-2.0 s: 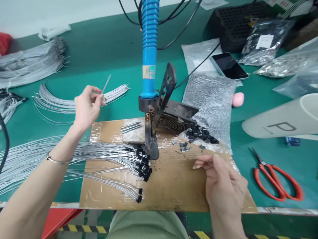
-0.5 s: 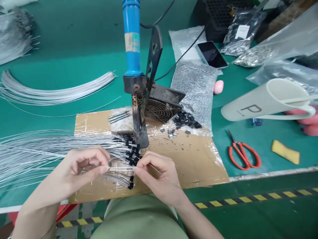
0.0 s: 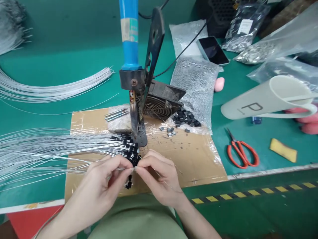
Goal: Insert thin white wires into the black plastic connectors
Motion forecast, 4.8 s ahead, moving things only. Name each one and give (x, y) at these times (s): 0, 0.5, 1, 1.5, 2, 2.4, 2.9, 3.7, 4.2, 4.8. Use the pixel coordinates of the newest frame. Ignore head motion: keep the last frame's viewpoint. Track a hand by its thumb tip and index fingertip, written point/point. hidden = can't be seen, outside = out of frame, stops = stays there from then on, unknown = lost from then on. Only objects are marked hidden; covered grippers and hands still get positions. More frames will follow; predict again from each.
small bunch of thin white wires: (75, 160) (76, 158) (77, 157) (76, 160) (77, 159) (77, 166) stops
thin silver solder wire: (161, 173) (162, 171) (164, 170) (164, 169) (168, 164) (169, 162) (169, 162) (169, 160) (165, 168) (167, 166)
left hand: (130, 170)/(130, 176) (130, 160)/(128, 168) (131, 159)/(129, 167) (129, 160)/(126, 166) (131, 161)/(128, 171) (130, 159)/(130, 166) (130, 159)/(130, 166) (129, 157)/(129, 162) (129, 159)/(130, 162) (130, 161)/(131, 164)
right hand: (137, 170)/(139, 178) (147, 155)/(139, 158) (138, 159)/(132, 159) (136, 159)/(133, 160) (138, 162)/(137, 164) (139, 157)/(135, 161) (139, 156)/(135, 161) (141, 156)/(135, 158) (137, 159)/(136, 161) (140, 158)/(138, 161)

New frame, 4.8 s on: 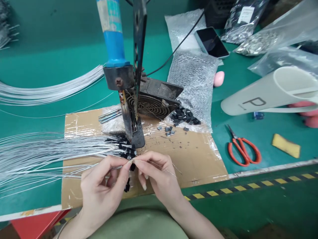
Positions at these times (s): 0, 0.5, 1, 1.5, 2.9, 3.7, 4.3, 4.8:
small bunch of thin white wires: (69, 175) (69, 175) (69, 175) (68, 174) (69, 171) (70, 169) (72, 170) (73, 166)
thin silver solder wire: (165, 170) (164, 167) (164, 170) hidden (165, 165) (160, 167) (157, 168) (158, 165)
small black connector with metal pins: hidden hidden hidden hidden (132, 159) (132, 159) (129, 147) (129, 144)
left hand: (127, 165)/(127, 168) (127, 164)/(128, 168) (127, 164)/(127, 167) (124, 160)/(125, 161) (130, 162)/(130, 168) (131, 160)/(130, 166) (126, 150)/(126, 153) (127, 146)/(126, 149)
right hand: (136, 161)/(134, 165) (137, 162)/(135, 166) (138, 160)/(135, 163) (169, 140)/(167, 138) (135, 157)/(136, 160) (147, 151)/(135, 154) (148, 156)/(151, 164) (143, 153)/(146, 160)

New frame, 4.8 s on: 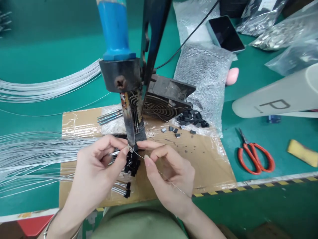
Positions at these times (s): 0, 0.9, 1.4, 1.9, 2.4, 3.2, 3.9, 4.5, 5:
small bunch of thin white wires: (67, 175) (64, 177) (62, 177) (63, 179) stops
thin silver solder wire: (162, 174) (168, 179) (166, 179) (166, 180) (166, 183) (165, 183) (162, 183) (158, 185) (158, 186)
right hand: (145, 159)/(150, 168) (145, 160)/(150, 167) (145, 159)/(149, 168) (144, 159)/(148, 168) (144, 160)/(147, 167) (143, 159)/(146, 168) (143, 159)/(144, 167) (142, 161)/(141, 169) (143, 159)/(141, 168)

